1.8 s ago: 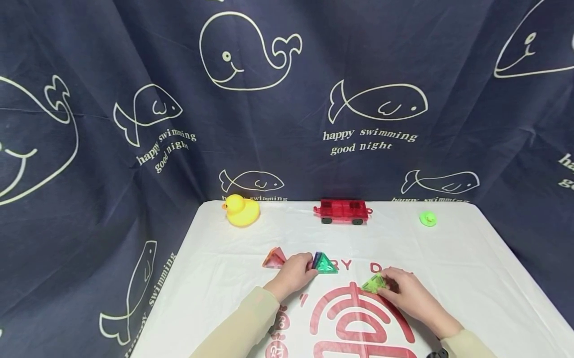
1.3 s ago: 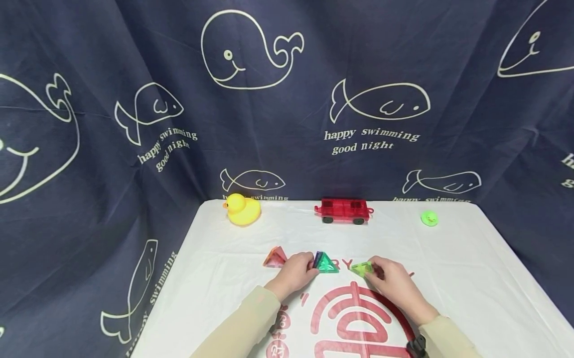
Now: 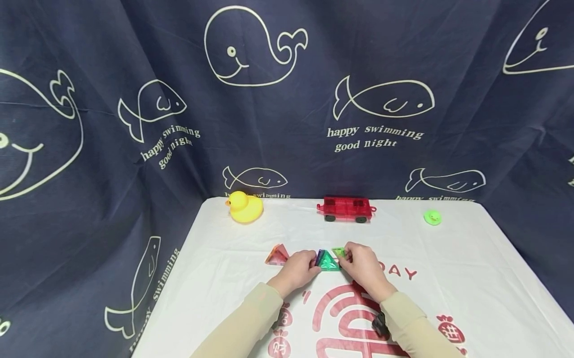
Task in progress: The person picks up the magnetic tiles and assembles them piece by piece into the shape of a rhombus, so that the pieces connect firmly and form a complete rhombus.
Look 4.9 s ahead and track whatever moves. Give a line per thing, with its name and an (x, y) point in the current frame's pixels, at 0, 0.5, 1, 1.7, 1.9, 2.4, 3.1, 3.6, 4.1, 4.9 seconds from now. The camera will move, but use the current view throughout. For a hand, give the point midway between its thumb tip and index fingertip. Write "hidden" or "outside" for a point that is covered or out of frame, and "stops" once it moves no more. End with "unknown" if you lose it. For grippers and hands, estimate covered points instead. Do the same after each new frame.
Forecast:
left hand: (322, 269) (322, 269) (323, 269) (325, 270) (325, 270) (326, 269) (317, 267) (286, 240) (271, 242) (279, 250)
right hand: (349, 260) (346, 260) (345, 260) (342, 263) (342, 263) (341, 263) (344, 260) (349, 258) (343, 255) (337, 258)

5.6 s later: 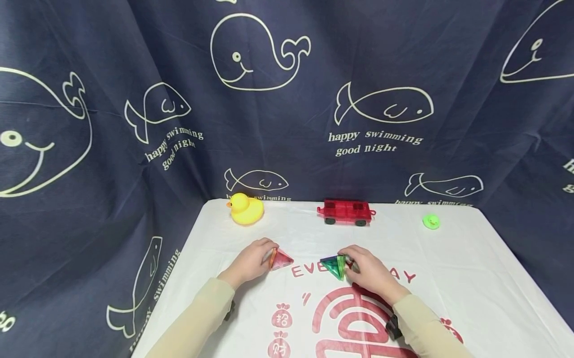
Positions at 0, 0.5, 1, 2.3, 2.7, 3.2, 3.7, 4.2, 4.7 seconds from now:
red-orange magnetic tile pyramid: (280, 260) (278, 261) (277, 262) (287, 263) (294, 264) (300, 264) (305, 264) (305, 264) hidden
teal and purple magnetic tile assembly: (334, 266) (340, 267) (341, 267) (335, 266) (330, 266) (325, 265) (322, 264) (321, 264) hidden
light green triangular magnetic tile: (342, 265) (346, 268) (346, 268) (340, 267) (334, 267) (329, 266) (326, 265) (325, 265) hidden
left hand: (279, 254) (276, 262) (281, 261) (294, 263) (300, 264) (307, 264) (312, 263) (313, 263) unknown
right hand: (347, 263) (354, 268) (351, 267) (339, 267) (334, 267) (329, 265) stops

